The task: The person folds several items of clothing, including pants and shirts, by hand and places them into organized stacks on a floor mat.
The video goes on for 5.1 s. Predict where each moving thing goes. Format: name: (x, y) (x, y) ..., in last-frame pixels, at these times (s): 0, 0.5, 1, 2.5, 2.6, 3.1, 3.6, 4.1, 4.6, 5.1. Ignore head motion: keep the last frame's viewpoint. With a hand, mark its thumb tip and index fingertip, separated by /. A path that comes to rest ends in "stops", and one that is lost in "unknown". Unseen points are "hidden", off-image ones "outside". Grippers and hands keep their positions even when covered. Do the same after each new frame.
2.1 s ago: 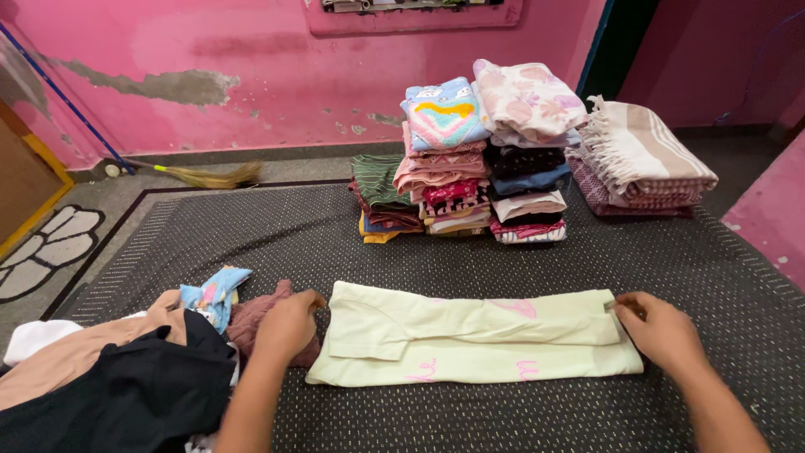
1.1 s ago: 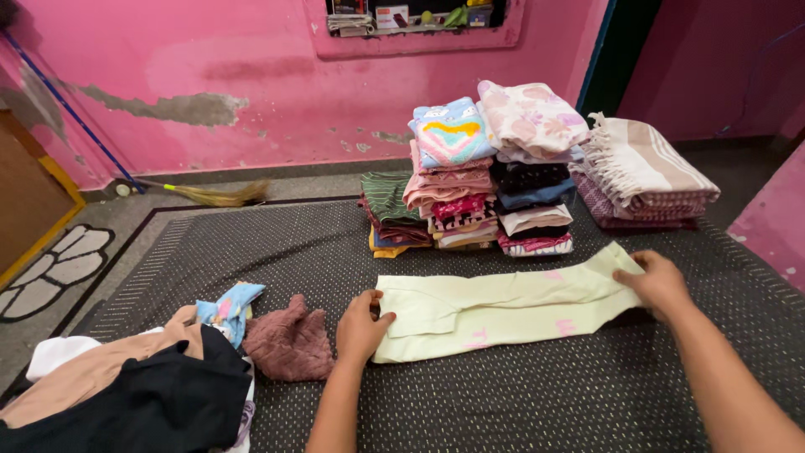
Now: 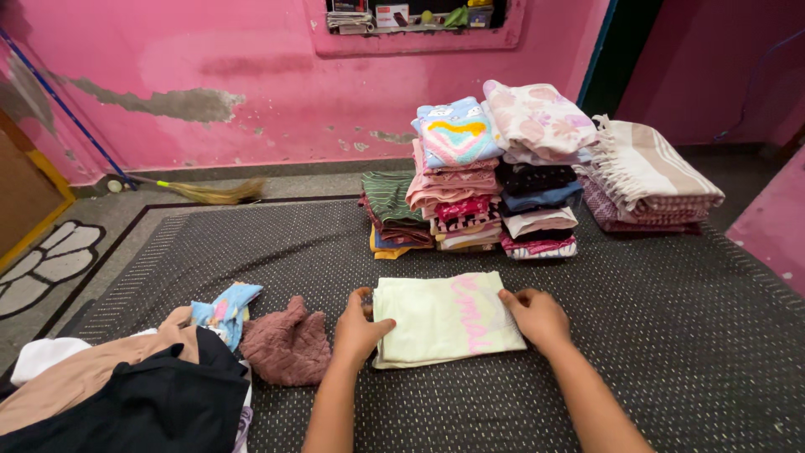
pale green shirt with pink "star" lettering: (448, 318) (451, 315) (458, 313) (474, 292) (464, 245) (448, 111) (439, 109) (481, 115) stops
left hand: (394, 322)/(369, 290) (447, 327)/(427, 291) (441, 334)/(417, 295) (381, 305)/(391, 293) (381, 301)/(393, 293) (379, 297)/(394, 292) (381, 295)/(397, 291) (388, 300)/(402, 295) (333, 326)/(325, 313) (199, 353)/(184, 345)
right hand: (503, 296)/(518, 300) (494, 298)/(517, 288) (489, 307)/(512, 291) (484, 292)/(482, 270) (489, 232)/(489, 213) (460, 119)/(455, 114) (485, 122)/(457, 120) (497, 269)/(481, 274) (482, 288)/(472, 284) (483, 293)/(473, 288)

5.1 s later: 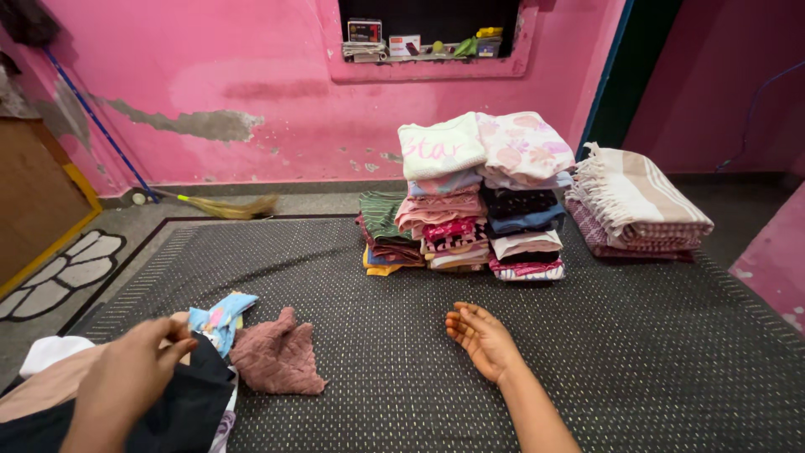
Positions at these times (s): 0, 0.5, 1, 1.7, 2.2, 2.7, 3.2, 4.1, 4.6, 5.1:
black shirt with "Lovely Little Sweet Heart" print: (151, 409) (127, 389) (290, 281) (400, 306) (382, 226) (411, 254) (483, 318) (486, 373) (485, 372) (483, 356)
left hand: (190, 349)/(178, 341) (165, 311)/(164, 288) (255, 92)/(254, 51) (490, 136)/(494, 98) outside (115, 4)/(99, 8) (203, 47)/(197, 47) (331, 349)/(347, 348) (372, 334)/(366, 319) (343, 389)/(354, 387)
right hand: (466, 311)/(457, 305) (466, 311)/(458, 306) (383, 316)/(381, 251) (447, 246)/(449, 216) (468, 310)/(462, 303) (730, 162)/(716, 165) outside (638, 352)/(631, 346) (589, 339)/(601, 326) (624, 399)/(623, 391)

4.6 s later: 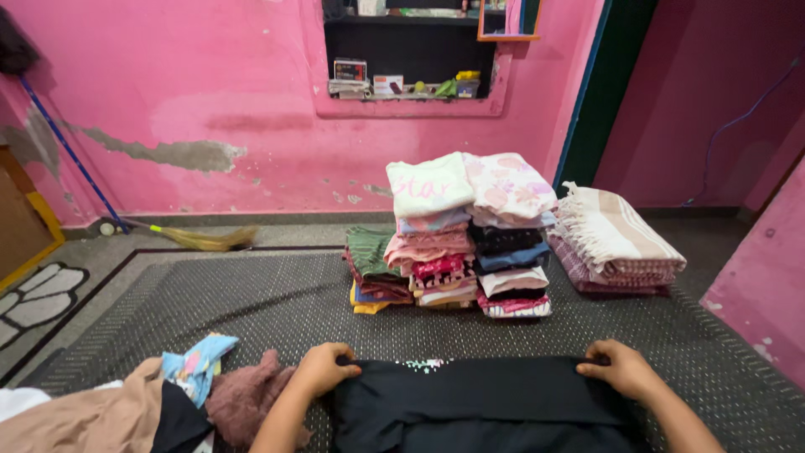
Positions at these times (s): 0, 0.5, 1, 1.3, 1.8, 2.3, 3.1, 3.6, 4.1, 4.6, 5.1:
black shirt with "Lovely Little Sweet Heart" print: (478, 409) (476, 393) (475, 388) (474, 364) (481, 362) (471, 365) (408, 361) (403, 365) (402, 362) (357, 336) (398, 354)
left hand: (359, 372)/(351, 356) (328, 435)/(340, 433) (337, 409)/(338, 406) (347, 326)/(345, 325) (381, 349)/(376, 334) (479, 390)/(471, 355) (379, 348)/(369, 333) (357, 357)/(338, 326) (376, 332)/(394, 384) (321, 318)/(343, 314) (357, 325)/(390, 323)
right hand: (579, 369)/(590, 354) (619, 432)/(617, 423) (635, 421)/(625, 410) (597, 338)/(597, 331) (577, 369)/(601, 363) (582, 361)/(589, 360) (451, 337)/(457, 326) (461, 357)/(470, 355) (444, 351)/(451, 339) (380, 391)/(389, 353) (421, 354)/(420, 338)

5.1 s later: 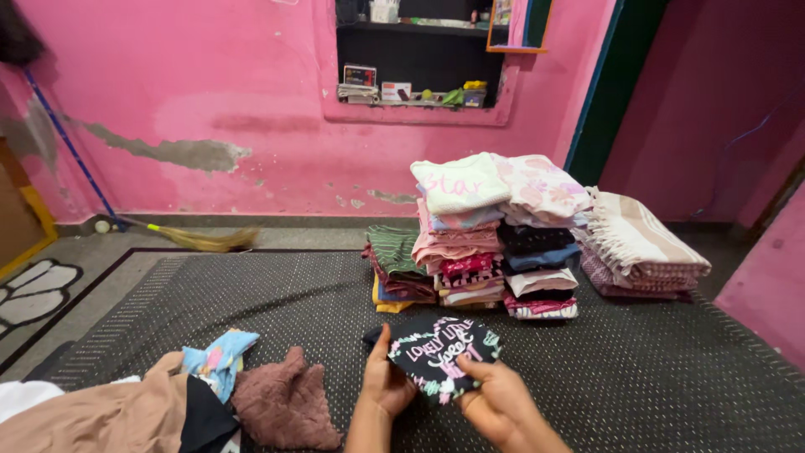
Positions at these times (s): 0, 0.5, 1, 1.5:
black shirt with "Lovely Little Sweet Heart" print: (438, 354) (550, 163) (573, 55) (536, 165)
left hand: (389, 324)/(423, 324) (373, 329)/(402, 330) stops
right hand: (461, 353)/(457, 338) (596, 139)/(583, 138) (591, 43)/(579, 37) (555, 174)/(544, 172)

